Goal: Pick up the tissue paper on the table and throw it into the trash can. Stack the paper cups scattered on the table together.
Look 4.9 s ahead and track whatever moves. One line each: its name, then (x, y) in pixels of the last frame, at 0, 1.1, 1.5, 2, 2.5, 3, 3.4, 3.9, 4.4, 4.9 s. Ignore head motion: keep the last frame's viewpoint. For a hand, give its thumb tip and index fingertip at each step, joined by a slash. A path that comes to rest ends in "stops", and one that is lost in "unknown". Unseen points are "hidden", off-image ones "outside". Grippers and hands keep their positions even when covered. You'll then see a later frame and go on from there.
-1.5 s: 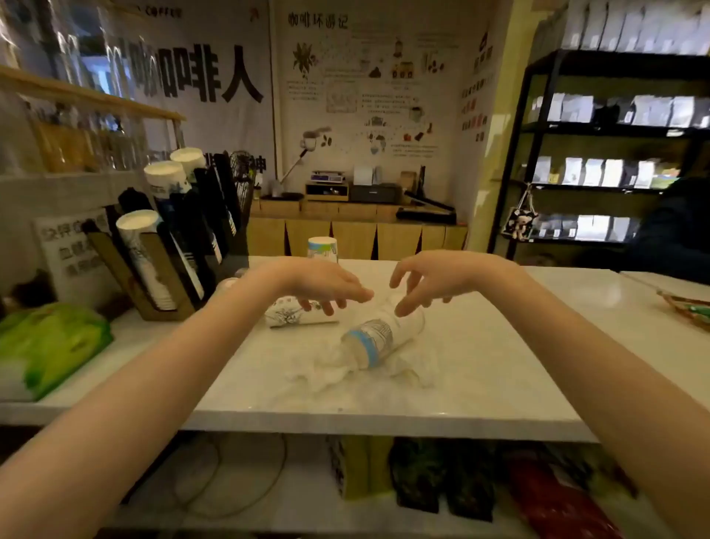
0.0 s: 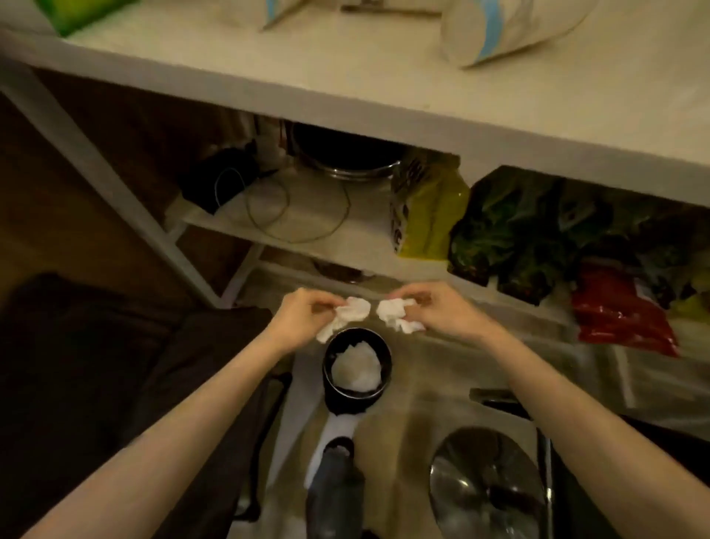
crumpled white tissue: (346, 315) (347, 371) (347, 371) (347, 371) hidden hidden hidden hidden hidden hidden
crumpled white tissue: (397, 315) (364, 367) (364, 367) (364, 367) hidden hidden hidden hidden hidden hidden
white paper cup with blue base: (510, 24) (510, 24) (510, 24) (510, 24) (510, 24) (510, 24) (510, 24) outside outside outside
white paper cup with blue base: (394, 6) (394, 6) (394, 6) (394, 6) (394, 6) (394, 6) (394, 6) outside outside outside
left hand: (339, 311)/(348, 302) (348, 387)/(345, 373) (344, 364)/(338, 346) (380, 287)/(368, 244) (510, 6)/outside outside outside outside outside outside
right hand: (397, 312)/(383, 299) (364, 381)/(365, 357) (365, 348)/(366, 333) (387, 269)/(390, 236) (552, 11)/outside outside outside/(591, 10) outside outside outside

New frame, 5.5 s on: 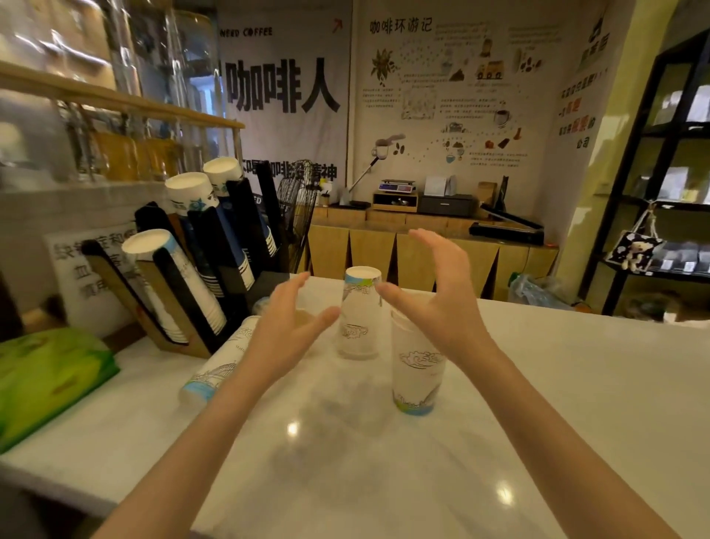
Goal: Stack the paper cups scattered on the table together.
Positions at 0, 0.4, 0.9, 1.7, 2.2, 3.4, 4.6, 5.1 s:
white paper cup with blue base: (418, 367) (418, 367) (418, 367) (418, 367) (418, 367) (419, 360) (349, 269) (355, 203)
white paper cup with blue base: (417, 325) (417, 325) (417, 325) (417, 325) (417, 325) (421, 325) (403, 273) (364, 255)
white paper cup with blue base: (224, 365) (250, 348) (243, 347) (277, 325) (400, 200) (424, 302) (419, 272) (367, 261)
white paper cup with blue base: (266, 310) (277, 316) (279, 297) (451, 256) (422, 312) (422, 316) (411, 272) (366, 258)
left hand: (339, 306)/(308, 266) (280, 359)/(239, 321) (269, 365)/(230, 329) (309, 328)/(267, 286) (435, 192)/(384, 146) (445, 334)/(401, 274) (338, 271)/(312, 216) (363, 183)/(334, 142)
right hand: (375, 282)/(407, 226) (294, 325)/(276, 286) (286, 290)/(282, 267) (482, 208)/(480, 201) (452, 292)/(441, 290) (456, 266)/(432, 295) (398, 282)/(386, 262) (352, 275)/(368, 230)

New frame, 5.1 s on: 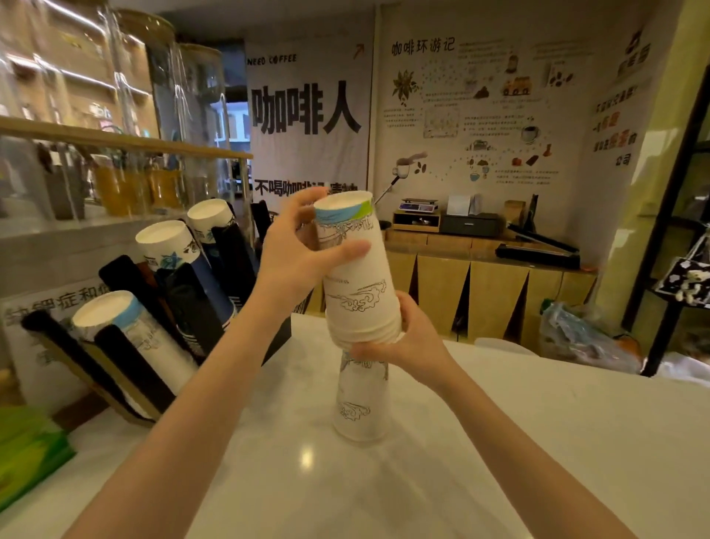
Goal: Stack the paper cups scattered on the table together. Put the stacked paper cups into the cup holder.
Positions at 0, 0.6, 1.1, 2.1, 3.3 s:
white paper cup with blue base: (354, 264) (363, 355) (363, 360) (129, 185) (109, 319)
white paper cup with blue base: (364, 330) (361, 409) hidden hidden hidden
white paper cup with blue base: (366, 343) (361, 421) hidden hidden hidden
white paper cup with blue base: (365, 337) (361, 415) hidden hidden hidden
white paper cup with blue base: (362, 392) (361, 427) (361, 419) (64, 268) hidden
left hand: (361, 244)/(327, 191) (381, 345)/(362, 298) (385, 412)/(352, 347) (116, 256)/(80, 196) (123, 304)/(91, 255)
right hand: (349, 354)/(373, 291) (342, 431)/(366, 365) (340, 434)/(367, 370) (73, 288)/(122, 224) (153, 315)/(157, 322)

